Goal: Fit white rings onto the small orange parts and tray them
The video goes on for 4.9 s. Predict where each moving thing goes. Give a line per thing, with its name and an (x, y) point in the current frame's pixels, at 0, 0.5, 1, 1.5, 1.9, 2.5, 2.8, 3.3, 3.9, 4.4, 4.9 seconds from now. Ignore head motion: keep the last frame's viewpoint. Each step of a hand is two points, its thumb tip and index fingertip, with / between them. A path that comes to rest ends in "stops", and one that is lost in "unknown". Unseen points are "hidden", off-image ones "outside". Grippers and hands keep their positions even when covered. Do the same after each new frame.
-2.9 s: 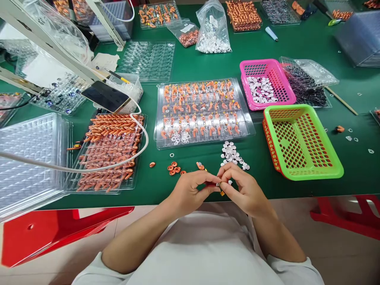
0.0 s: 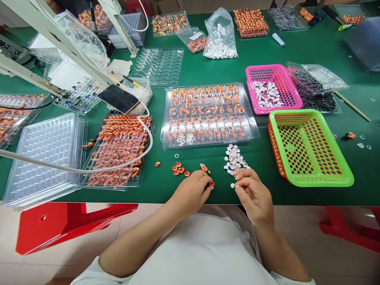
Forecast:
small round orange cap: (213, 184) (219, 182) (222, 184) (222, 183) (222, 183) (223, 186) (222, 186) hidden hidden (221, 188) (219, 186)
small orange part with white disc and yellow tab: (233, 186) (225, 186) (225, 184) (224, 183) (225, 183) (225, 186) (224, 186) hidden hidden (228, 187) (226, 186)
left hand: (210, 186)/(212, 186) (217, 187)/(220, 184) (221, 186)/(223, 184) (221, 187)/(225, 182) (220, 186)/(223, 181) (221, 187)/(226, 184) (220, 188)/(225, 185) (219, 190)/(225, 188) (220, 188)/(224, 186) (220, 190)/(221, 187) (217, 187)/(221, 187)
right hand: (240, 188)/(237, 190) (228, 187)/(225, 189) (228, 183)/(228, 187) (229, 183)/(229, 189) (230, 184)/(230, 189) (230, 185)/(231, 191) (227, 185)/(228, 191) (224, 187)/(223, 191) (224, 185)/(225, 191) (226, 191)/(223, 186) (226, 188)/(223, 188)

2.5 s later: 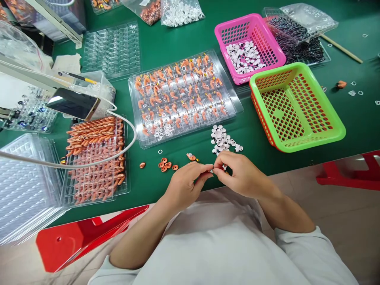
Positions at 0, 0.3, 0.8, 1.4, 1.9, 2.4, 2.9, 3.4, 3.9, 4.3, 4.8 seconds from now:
left hand: (209, 173)/(215, 169) (208, 174)/(213, 170) (207, 177)/(212, 173) (207, 175)/(211, 171) (208, 176)/(210, 173) (205, 174)/(210, 172) (203, 174)/(208, 173) (202, 173)/(207, 172) (204, 177)/(213, 173) (211, 183)/(214, 166) (210, 169)/(216, 163)
right hand: (218, 169)/(220, 175) (215, 170)/(217, 176) (212, 173)/(211, 177) (211, 170)/(213, 177) (214, 176)/(211, 172) (215, 172)/(211, 173) (212, 174)/(209, 174) (217, 177)/(213, 170) (221, 172)/(213, 168) (219, 176)/(216, 176) (220, 171)/(214, 170)

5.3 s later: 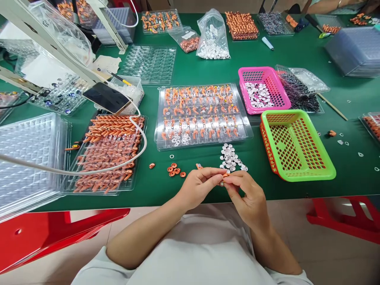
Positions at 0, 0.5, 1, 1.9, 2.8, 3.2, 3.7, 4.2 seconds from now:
left hand: (225, 177)/(229, 173) (224, 180)/(224, 175) (223, 178)/(226, 172) (225, 181)/(229, 179) (221, 183)/(225, 180) (221, 179)/(226, 177) (220, 176)/(223, 174) (219, 175)/(224, 173)

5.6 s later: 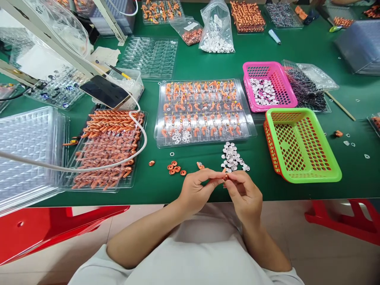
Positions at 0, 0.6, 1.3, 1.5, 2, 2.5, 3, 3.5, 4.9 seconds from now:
small round orange cap: (226, 178) (227, 184) (227, 188) (227, 188) (226, 188) (226, 189) (224, 188) (222, 187) (224, 182)
small orange part with white disc and yellow tab: (226, 181) (225, 187) (227, 189) (227, 189) (226, 190) (225, 191) (223, 192) (221, 192) (223, 183)
left hand: (221, 179)/(227, 177) (226, 186)/(229, 187) (223, 189)/(229, 189) (222, 190)/(229, 190) (221, 191)/(230, 192) (222, 191)/(228, 191) (216, 188)/(226, 188) (214, 186)/(225, 187) (218, 182)/(225, 181)
right hand: (228, 183)/(227, 177) (229, 188)/(226, 181) (229, 190)/(227, 184) (228, 191)/(226, 184) (228, 192)/(227, 184) (228, 193)/(227, 185) (227, 192)/(224, 184) (224, 191)/(222, 184) (227, 187)/(223, 180)

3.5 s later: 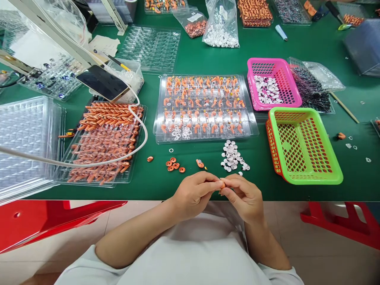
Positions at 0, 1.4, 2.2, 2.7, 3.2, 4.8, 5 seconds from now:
small round orange cap: (222, 186) (224, 181) hidden hidden (223, 176) stops
small orange part with white disc and yellow tab: (221, 191) (223, 181) hidden hidden (222, 175) (220, 170) (221, 170)
left hand: (213, 185)/(225, 186) (218, 180)/(225, 180) (224, 179)/(225, 177) (224, 178)/(222, 175) (223, 182)/(220, 179) unknown
right hand: (224, 190)/(222, 183) (227, 186)/(223, 179) (226, 186)/(220, 175) (228, 186)/(222, 174) (226, 182)/(225, 175) (223, 180)/(223, 175) (228, 181)/(224, 179)

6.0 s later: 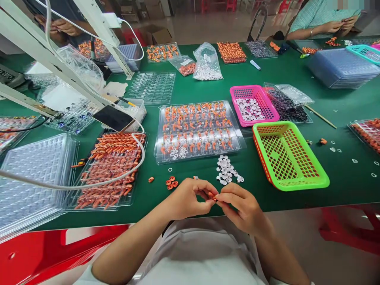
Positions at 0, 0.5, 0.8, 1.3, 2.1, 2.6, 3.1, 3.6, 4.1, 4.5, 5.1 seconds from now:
small round orange cap: (214, 197) (216, 196) (218, 194) (219, 191) hidden hidden hidden hidden hidden (217, 195) (213, 199)
left hand: (212, 203)/(219, 199) (215, 201)/(219, 197) (218, 199)/(217, 193) (219, 193)/(219, 189) (217, 187)/(217, 189) (216, 184)/(212, 191) (215, 184)/(211, 190) (214, 185)/(209, 191) (214, 187)/(210, 190) (221, 206)/(217, 185) (220, 208)/(217, 189)
right hand: (222, 204)/(214, 201) (223, 200)/(219, 198) (221, 201)/(219, 193) (224, 195)/(220, 191) (222, 194)/(217, 189) (221, 193)/(216, 189) (219, 191)/(217, 188) (216, 193)/(212, 181) (218, 195)/(213, 184) (220, 201)/(214, 191) (218, 207)/(211, 193)

